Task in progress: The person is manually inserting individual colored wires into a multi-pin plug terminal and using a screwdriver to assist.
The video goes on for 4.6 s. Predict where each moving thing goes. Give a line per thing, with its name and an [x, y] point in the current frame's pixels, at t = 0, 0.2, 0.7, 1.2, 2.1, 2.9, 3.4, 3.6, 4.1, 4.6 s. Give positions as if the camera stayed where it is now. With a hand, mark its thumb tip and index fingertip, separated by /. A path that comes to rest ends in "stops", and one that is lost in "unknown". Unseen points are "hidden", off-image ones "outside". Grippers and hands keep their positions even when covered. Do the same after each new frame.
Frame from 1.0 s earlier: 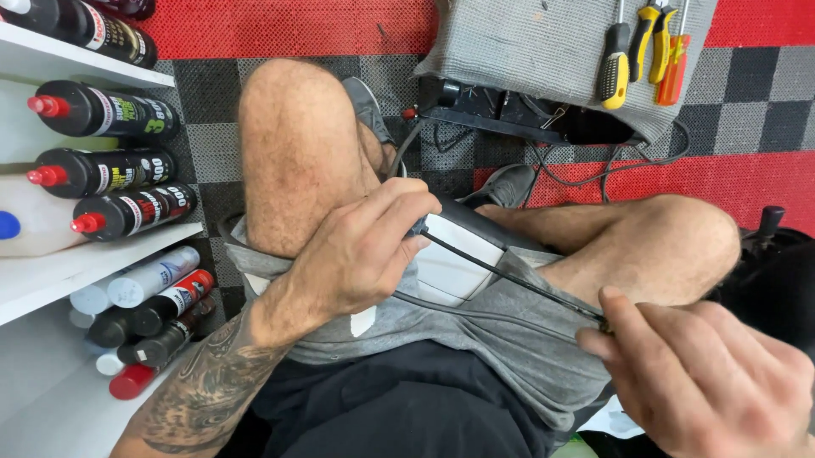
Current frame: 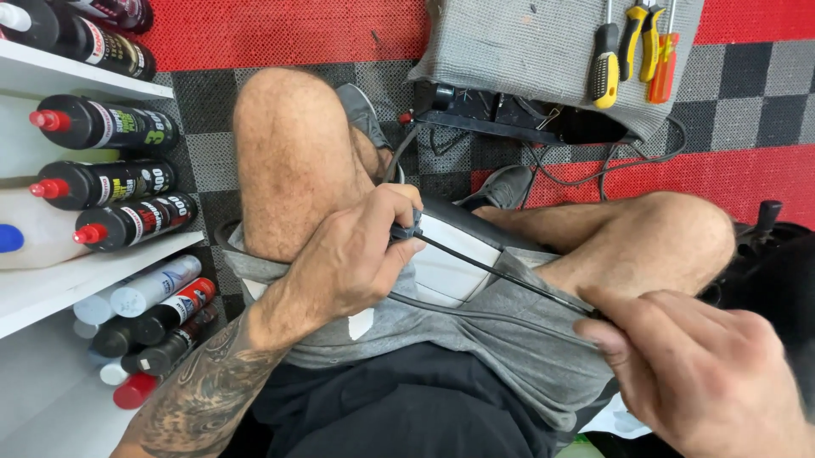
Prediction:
black multi-pin plug with cable: [404, 230] [403, 229] [405, 235] [396, 202] [413, 238] [387, 242] [387, 240] [388, 237] [384, 235] [378, 233]
long screwdriver with yellow and black handle: [568, 303] [563, 299] [553, 305] [624, 341] [546, 348] [486, 338] [482, 335] [495, 325] [497, 324] [478, 324]
left hand: [414, 243]/[402, 221] [415, 245]/[402, 222] [417, 247]/[410, 223] [420, 253]/[416, 173] [456, 275]/[435, 213] [452, 255]/[406, 223] [450, 246]/[406, 223] [448, 245]/[405, 219] [448, 241]/[402, 220] [434, 228]/[391, 217]
right hand: [579, 336]/[602, 293] [592, 319]/[593, 300] [590, 328]/[579, 317] [618, 369]/[630, 346] [563, 371]/[575, 362] [512, 361]/[512, 345] [500, 352]/[497, 340] [502, 349]/[518, 343] [510, 349]/[522, 335] [494, 343]/[493, 328]

